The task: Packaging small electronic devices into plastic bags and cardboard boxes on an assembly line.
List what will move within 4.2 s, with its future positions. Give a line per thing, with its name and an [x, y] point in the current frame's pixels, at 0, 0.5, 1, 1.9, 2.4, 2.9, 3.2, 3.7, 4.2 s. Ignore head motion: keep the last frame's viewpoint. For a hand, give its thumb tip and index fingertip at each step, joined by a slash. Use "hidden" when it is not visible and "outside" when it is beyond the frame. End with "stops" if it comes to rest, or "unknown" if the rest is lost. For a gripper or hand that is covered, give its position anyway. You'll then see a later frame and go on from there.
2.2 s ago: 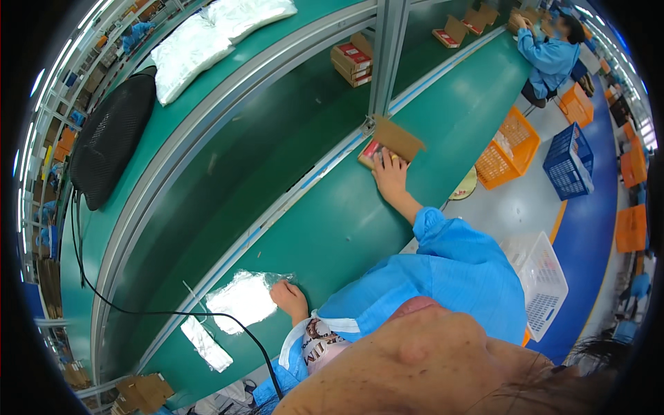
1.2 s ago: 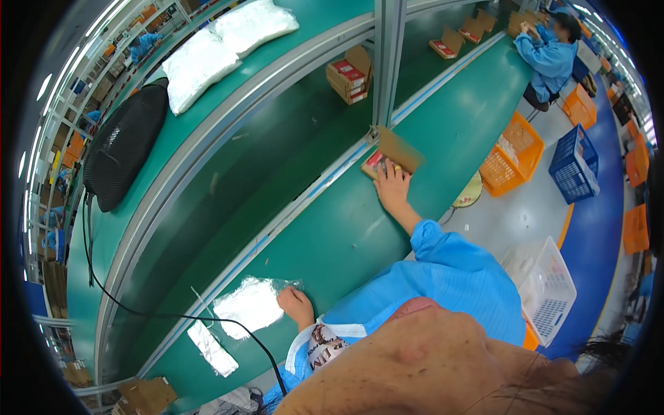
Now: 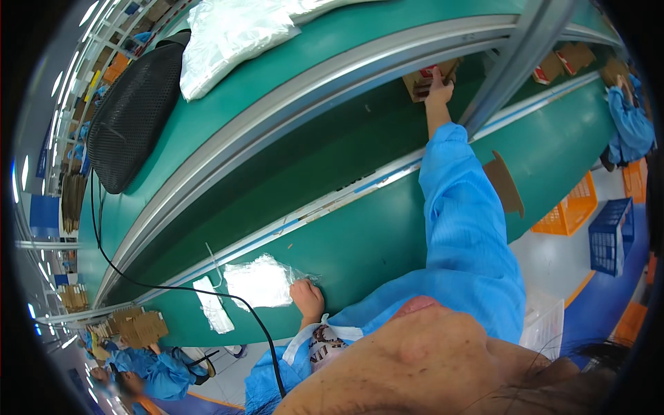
stack of open cardboard boxes with red devices: [428, 81] [402, 123] [402, 161] [381, 166] stops
red handheld device with black screen: [428, 72] [402, 119] [403, 155] [344, 240] [348, 246] [339, 274] [330, 279] [328, 283] [361, 263]
clear plastic bag: [297, 279] [298, 280] [299, 286] [297, 267] [302, 270] [297, 272] [294, 278] [334, 280] [365, 252]
left hand: [311, 285]/[310, 282] [312, 285]/[310, 282] [313, 283]/[312, 281] [324, 275]/[322, 273] [324, 274]/[325, 272] [312, 266]/[315, 264] [323, 280]/[321, 271] [317, 270]/[320, 266] [353, 268]/[343, 248]
right hand: [436, 68]/[446, 78] [427, 121]/[426, 121] [428, 159]/[423, 170] [417, 238]/[422, 254] [338, 247]/[334, 220] [352, 280]/[357, 274] [338, 282]/[342, 283] [347, 296]/[361, 255] [373, 245]/[370, 233]

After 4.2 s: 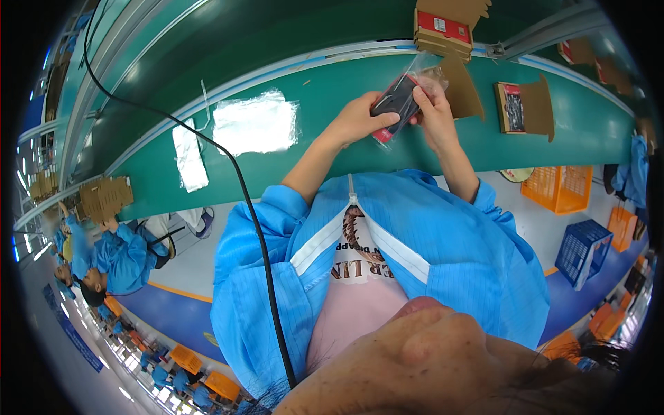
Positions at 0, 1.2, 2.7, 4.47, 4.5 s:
stack of open cardboard boxes with red devices: [446, 26] [446, 26] [320, 40] [312, 42] [312, 42]
open cardboard box: [454, 90] [440, 100] [531, 107] stops
red handheld device with black screen: [396, 107] [431, 101] [519, 104] stops
clear plastic bag: [402, 100] [430, 101] [519, 104] stops
red handheld device with black screen: [444, 27] [444, 27] [319, 41] [380, 87] [378, 87]
left hand: [388, 108]/[376, 90] [425, 96]/[425, 75] [292, 52]/[295, 51] [333, 133]/[332, 132] [335, 132]/[333, 131]
right hand: [418, 89]/[415, 80] [456, 116]/[455, 127] [345, 45]/[353, 46] [378, 83]/[388, 62] [381, 83]/[388, 70]

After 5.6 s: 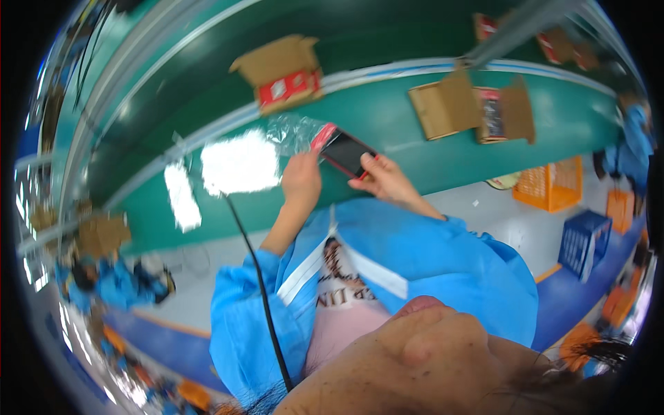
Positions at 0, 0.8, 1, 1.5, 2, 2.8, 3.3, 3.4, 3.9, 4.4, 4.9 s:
open cardboard box: [445, 106] [445, 106] [445, 106] [422, 114] [404, 117] [509, 112] stops
red handheld device with black screen: [345, 151] [380, 129] [365, 136] [398, 102] [389, 123] [497, 112] stops
clear plastic bag: [299, 135] [380, 133] [365, 138] [398, 103] [389, 123] [497, 112] stops
open cardboard box: hidden hidden hidden hidden hidden [466, 27] [469, 30] [454, 23] [365, 106] [430, 112] [430, 112]
red handheld device with black screen: hidden hidden hidden hidden hidden [461, 25] [460, 32] [448, 25] [416, 63] [370, 121] [355, 113]
clear plastic bag: hidden hidden hidden hidden hidden hidden hidden hidden hidden [254, 154] [278, 153]
left hand: [319, 165]/[321, 156] [353, 135]/[356, 140] [351, 124]/[362, 127] [393, 108]/[395, 92] [387, 126]/[392, 105] [338, 140]/[333, 124] [344, 141]/[339, 124] [342, 142]/[337, 126] [337, 140]/[331, 124] [281, 156]/[272, 151] [303, 158]/[297, 155]
right hand: [362, 159]/[354, 158] [384, 148]/[373, 141] [386, 169]/[378, 162] [434, 127]/[432, 138] [414, 135]/[413, 139] [463, 126]/[463, 135] [460, 38]/[463, 45] [455, 38]/[453, 42] [410, 116]/[392, 99] [438, 132]/[453, 146] [353, 125]/[350, 96]

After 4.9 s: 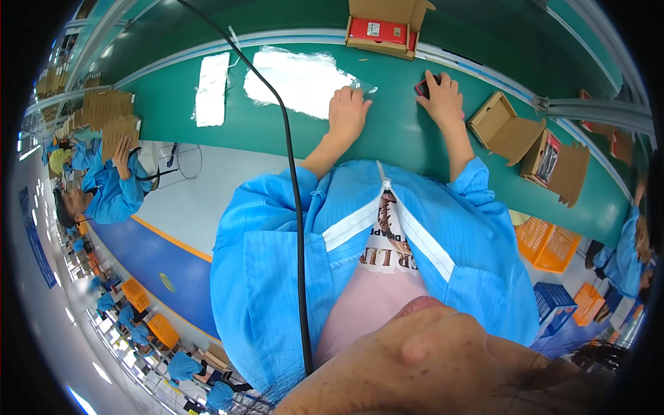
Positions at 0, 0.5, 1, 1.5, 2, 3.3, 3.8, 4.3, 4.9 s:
open cardboard box: [504, 129] [504, 129] [504, 129] [504, 129] [504, 129] [491, 120] [564, 166] stops
red handheld device with black screen: [428, 87] [422, 107] [399, 118] [391, 120] [427, 115] [477, 117] [552, 156] stops
clear plastic bag: [340, 87] [357, 96] [355, 100] [380, 112] [425, 116] [478, 118] [553, 156] stops
open cardboard box: hidden hidden hidden hidden hidden hidden hidden [569, 78] [555, 69]
red handheld device with black screen: hidden hidden hidden hidden hidden hidden hidden [563, 77] [547, 65]
left hand: [363, 103]/[359, 98] [373, 113]/[372, 113] [371, 110]/[369, 110] [397, 140]/[405, 133] [401, 114]/[399, 113] [472, 125]/[484, 114] [428, 105]/[433, 86] [411, 102]/[413, 87] [415, 106]/[416, 91]
right hand: [424, 97]/[435, 71] [443, 116]/[438, 109] [410, 132]/[415, 126] [421, 130]/[410, 141] [428, 138]/[423, 128] [494, 142]/[495, 140] [565, 187]/[556, 193] [530, 73]/[530, 79] [555, 79]/[553, 88]

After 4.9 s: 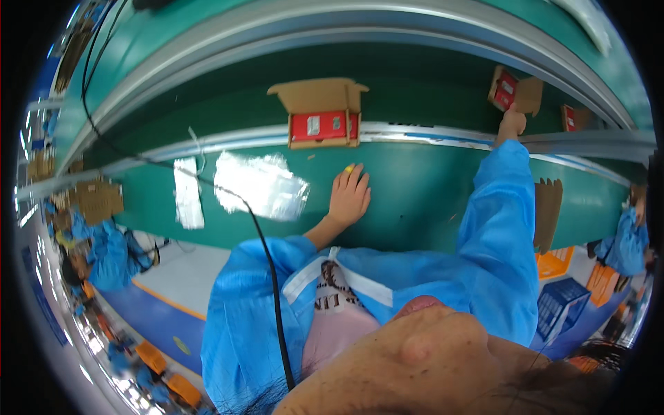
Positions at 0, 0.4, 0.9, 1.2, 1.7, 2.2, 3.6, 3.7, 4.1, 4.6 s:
open cardboard box: [514, 91] [417, 152] [454, 170] [462, 181] [462, 181] [462, 181] [462, 181] [462, 181] [462, 181] [450, 187]
red handheld device with black screen: [504, 90] [469, 127] [389, 201] [389, 201] [393, 199] [387, 215] [395, 215] [387, 217] [427, 165] [441, 187]
clear plastic bag: hidden hidden [281, 195] [310, 198] [317, 201] [328, 196] [391, 216] [386, 220] [425, 163] [440, 186]
left hand: [369, 191]/[367, 175] [363, 185]/[362, 171] [314, 201]/[306, 188] [339, 223]/[335, 208] [342, 211]/[342, 208] [354, 216]/[351, 212] [365, 205]/[364, 207] [377, 204]/[381, 208] [419, 170]/[419, 162] [430, 188]/[432, 171]
right hand: [515, 102]/[516, 111] [452, 170]/[448, 149] [466, 192]/[465, 190] [421, 220]/[432, 218] [401, 185]/[407, 178] [405, 217]/[404, 215] [390, 231]/[391, 221] [388, 237]/[388, 225] [465, 215]/[478, 211] [458, 209]/[458, 211]

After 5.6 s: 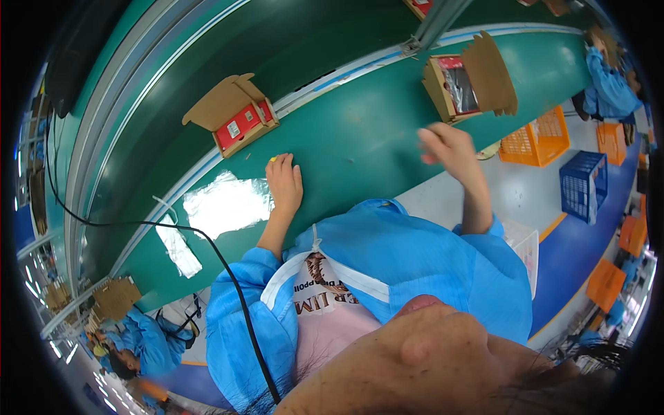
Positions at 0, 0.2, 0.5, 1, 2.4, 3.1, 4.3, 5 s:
open cardboard box: [420, 7] [420, 7] [422, 2] outside [384, 112] stops
red handheld device with black screen: [422, 5] [422, 5] [412, 9] [398, 7] [319, 156] [303, 195] [299, 182] [345, 153]
clear plastic bag: hidden hidden hidden hidden [269, 183] [272, 180] [301, 177] [348, 153]
left hand: [300, 166]/[293, 153] [312, 165]/[303, 149] [318, 170]/[310, 157] [321, 166]/[313, 154] [290, 195]/[285, 194] [286, 182]/[285, 182] [331, 193]/[331, 185] [325, 147]/[341, 153]
right hand: [427, 125]/[430, 135] [381, 40]/[386, 42] [395, 11]/[398, 4] [408, 8]/[410, 11] [314, 148]/[311, 122] [329, 193]/[332, 183] [338, 167]/[330, 179] [352, 177]/[349, 189]

